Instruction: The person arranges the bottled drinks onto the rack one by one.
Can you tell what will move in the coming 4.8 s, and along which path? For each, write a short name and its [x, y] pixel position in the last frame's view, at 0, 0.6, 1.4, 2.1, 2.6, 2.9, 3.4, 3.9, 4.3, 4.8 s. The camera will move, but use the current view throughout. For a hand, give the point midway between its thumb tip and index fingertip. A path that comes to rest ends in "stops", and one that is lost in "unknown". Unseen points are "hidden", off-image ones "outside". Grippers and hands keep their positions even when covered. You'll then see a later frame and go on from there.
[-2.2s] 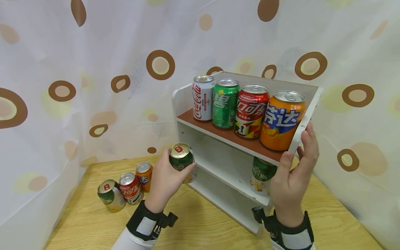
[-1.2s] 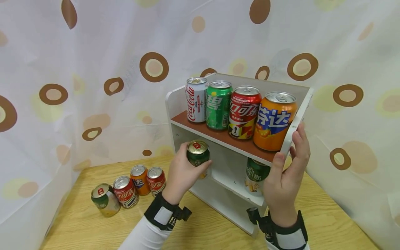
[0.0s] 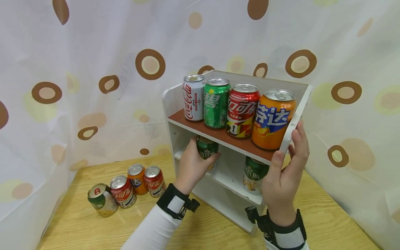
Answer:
green and cream drink can: [208, 152] [208, 151] [206, 149] [208, 150] [208, 150] [211, 151] [222, 156] [233, 161] stops
left hand: [214, 143] [215, 142] [212, 148] [213, 146] [212, 151] [215, 152] [226, 156] [236, 160] stops

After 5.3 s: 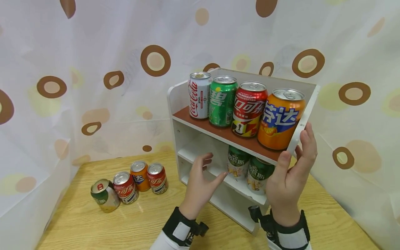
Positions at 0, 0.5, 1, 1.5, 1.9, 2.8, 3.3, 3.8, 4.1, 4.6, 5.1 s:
left hand: [223, 161] [186, 161] [163, 168] [162, 171] [163, 171] [163, 170] [161, 172] [161, 174] [161, 174] [163, 176] [165, 175]

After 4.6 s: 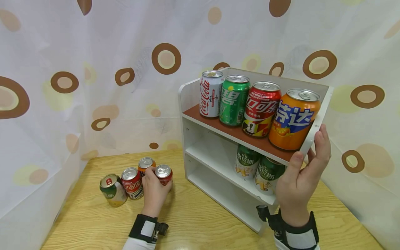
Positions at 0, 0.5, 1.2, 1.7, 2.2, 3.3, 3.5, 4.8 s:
red Coca-Cola can with blue and white stripes: [164, 178] [165, 179] [166, 179] [166, 179] [167, 179] [182, 156] [188, 152] [204, 148]
left hand: [170, 173] [171, 173] [173, 173] [173, 172] [173, 169] [188, 146] [194, 142] [210, 137]

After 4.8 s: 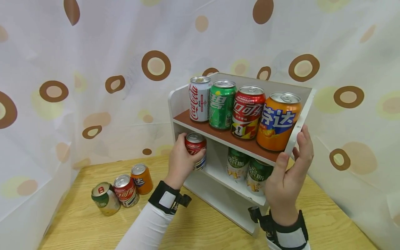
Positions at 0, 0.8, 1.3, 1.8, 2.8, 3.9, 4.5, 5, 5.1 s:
red Coca-Cola can with blue and white stripes: [196, 151] [202, 148] [202, 147] [201, 148] [203, 148] [204, 148] [209, 150] [215, 153] [217, 153]
left hand: [202, 141] [208, 136] [207, 138] [206, 141] [208, 142] [208, 143] [213, 144] [219, 146] [220, 147]

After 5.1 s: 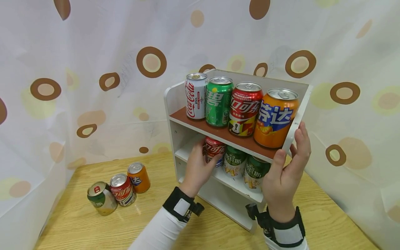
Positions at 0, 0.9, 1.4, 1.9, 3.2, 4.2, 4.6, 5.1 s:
green and gold drink can: [102, 199] [102, 199] [102, 199] [102, 199] [102, 198] [93, 195] [99, 191] [122, 179]
left hand: [218, 144] [215, 150] [188, 160] [143, 169] [111, 192] [104, 191] [110, 185] [133, 174]

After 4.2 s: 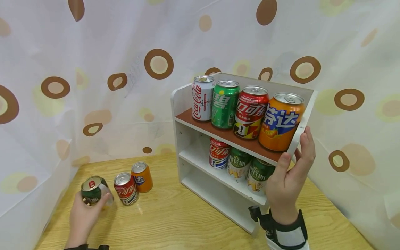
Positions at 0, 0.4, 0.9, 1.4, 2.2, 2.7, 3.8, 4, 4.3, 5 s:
green and gold drink can: [97, 192] [103, 188] [127, 177] [155, 168] [186, 161] [190, 156] [197, 146] stops
left hand: [108, 190] [114, 184] [137, 173] [164, 164] [192, 157] [197, 153] [205, 145] stops

